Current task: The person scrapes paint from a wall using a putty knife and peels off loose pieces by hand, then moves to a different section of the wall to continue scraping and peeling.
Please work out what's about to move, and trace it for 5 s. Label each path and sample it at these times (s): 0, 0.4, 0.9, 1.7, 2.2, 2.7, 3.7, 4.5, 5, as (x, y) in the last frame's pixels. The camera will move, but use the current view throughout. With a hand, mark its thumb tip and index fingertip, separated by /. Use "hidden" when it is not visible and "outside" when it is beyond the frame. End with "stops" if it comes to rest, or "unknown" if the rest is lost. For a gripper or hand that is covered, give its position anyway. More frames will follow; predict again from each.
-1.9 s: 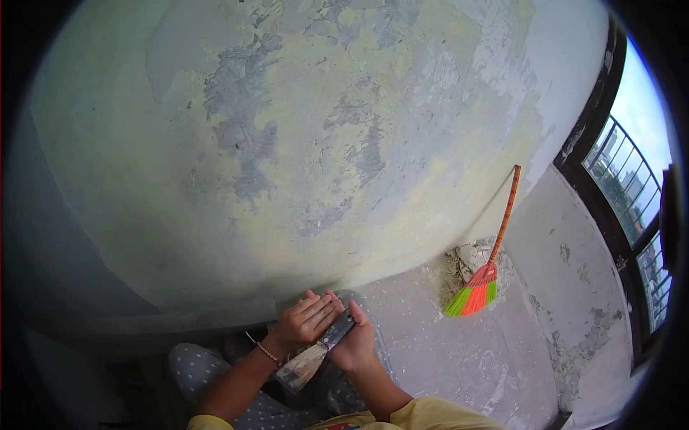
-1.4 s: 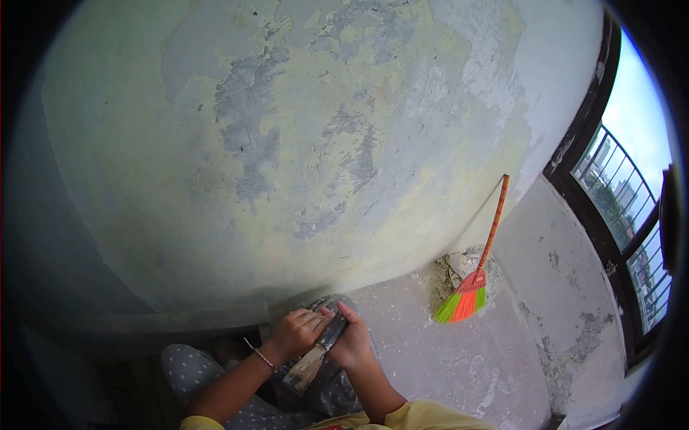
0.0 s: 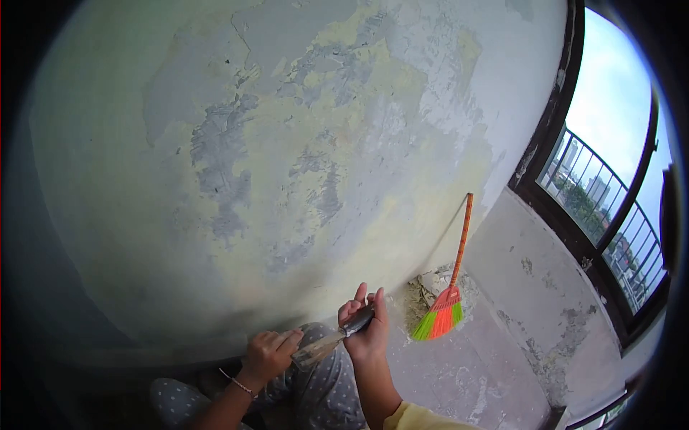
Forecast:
putty knife with black handle: (338, 335) (426, 247) (425, 189) (368, 70) (383, 75) (390, 46) (369, 47) (391, 78) (417, 61)
left hand: (298, 346)/(303, 336) (254, 322)/(260, 309) (257, 323)/(261, 310) (251, 316)/(255, 308) (233, 302)/(236, 293) stops
right hand: (378, 293)/(367, 297) (534, 274)/(477, 240) (597, 212)/(489, 191) outside/(384, 41) (447, 5)/(407, 51) outside/(439, 29) outside/(397, 12) (457, 17)/(422, 55) (541, 30)/(479, 51)

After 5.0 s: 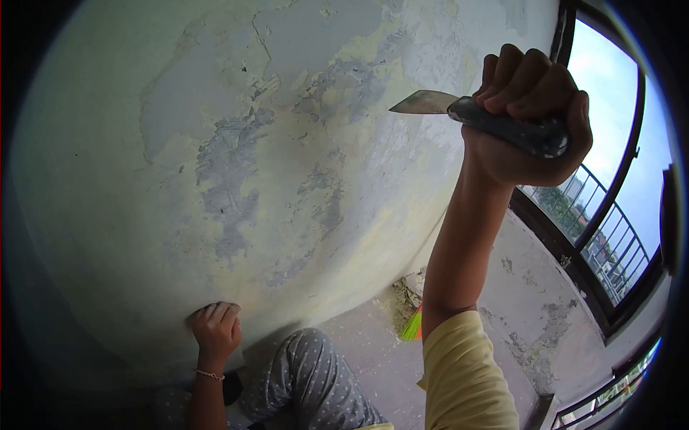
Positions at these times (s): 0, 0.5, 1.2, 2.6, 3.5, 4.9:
putty knife with black handle: (467, 111) (422, 100) (417, 110) (451, 75) (387, 380) (462, 335)
left hand: (233, 316)/(236, 310) (235, 315)/(236, 308) (236, 319)/(237, 312) (235, 318)/(238, 313) (236, 328)/(241, 325) (353, 240)/(368, 224)
right hand: (581, 112)/(523, 114) (504, 60)/(455, 77) (468, 63)/(437, 89) (519, 17)/(497, 45) (424, 359)/(403, 361) (494, 310)/(479, 307)

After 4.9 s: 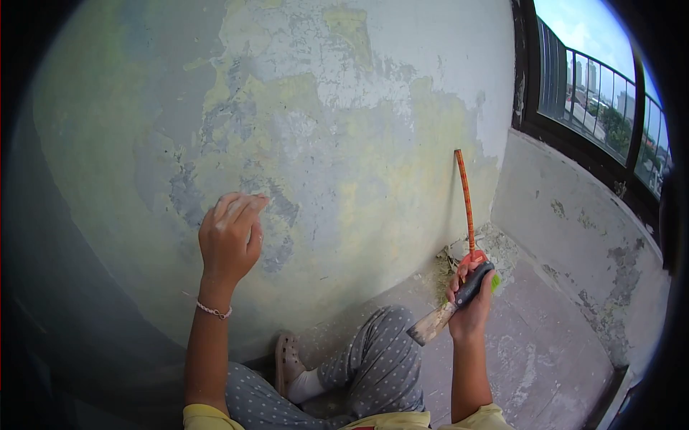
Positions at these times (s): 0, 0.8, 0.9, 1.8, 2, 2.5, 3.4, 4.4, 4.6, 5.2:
putty knife with black handle: (453, 304) (371, 149) (356, 111) (284, 53) (277, 66) (255, 60) (271, 73) (269, 66) (264, 79) (264, 83)
right hand: (497, 269)/(475, 267) (362, 116)/(377, 145) (360, 70)/(374, 101) (273, 27)/(288, 43) (261, 48)/(276, 62) (241, 41)/(261, 55) (260, 48)/(281, 66) (254, 38)/(278, 56) (252, 57)/(274, 70) (247, 68)/(272, 78)

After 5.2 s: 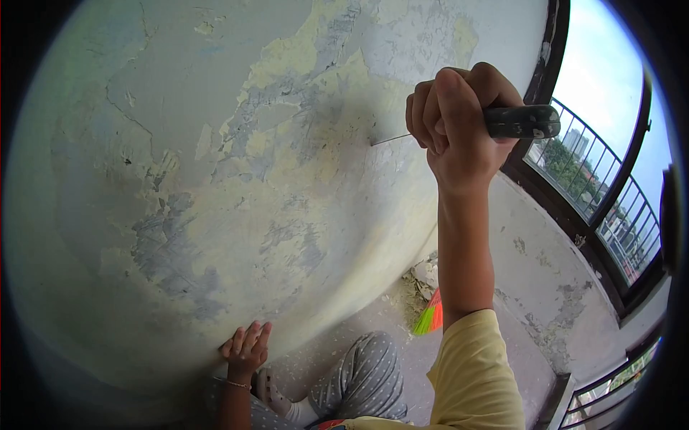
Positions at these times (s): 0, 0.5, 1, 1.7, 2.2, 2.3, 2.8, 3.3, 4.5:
putty knife with black handle: (455, 128) (493, 128) (497, 146) (497, 150) (446, 111) (437, 126) (492, 114) (468, 104) (476, 146)
right hand: (434, 76)/(466, 124) (524, 75)/(524, 129) (527, 93)/(523, 153) (535, 101)/(532, 159) (441, 56)/(467, 102) (428, 72)/(460, 114) (534, 66)/(537, 117) (491, 58)/(498, 99) (521, 107)/(509, 142)

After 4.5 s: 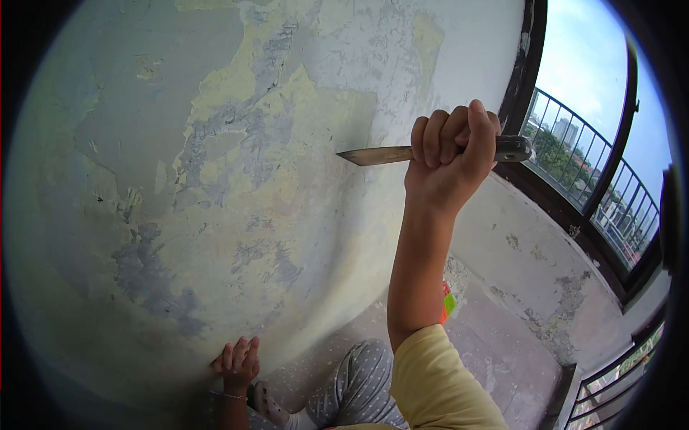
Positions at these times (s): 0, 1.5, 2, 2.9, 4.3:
putty knife with black handle: (434, 153) (445, 155) (474, 153) (424, 151) (423, 167)
right hand: (481, 103)/(471, 143) (499, 117)/(481, 149) (529, 131)/(510, 163) (465, 112)/(457, 144) (466, 138)/(450, 165)

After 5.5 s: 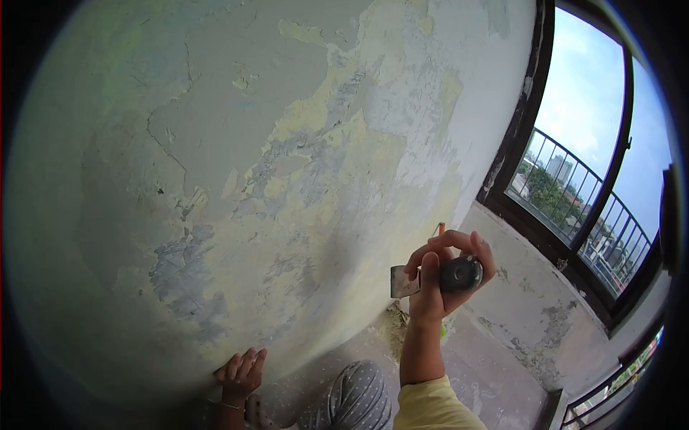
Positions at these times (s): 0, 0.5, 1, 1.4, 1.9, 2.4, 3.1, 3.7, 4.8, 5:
putty knife with black handle: (431, 277) (433, 287) (404, 237) (407, 241) (427, 277) (404, 232) (398, 236) (379, 258) (406, 226) (399, 273)
right hand: (432, 255)/(459, 242) (505, 370)/(496, 320) (439, 293)/(431, 277) (431, 301)/(428, 284) (451, 361)/(450, 330) (431, 282)/(433, 269) (384, 267)/(402, 266) (359, 303)/(380, 311) (377, 262)/(396, 260) (385, 323)/(402, 324)

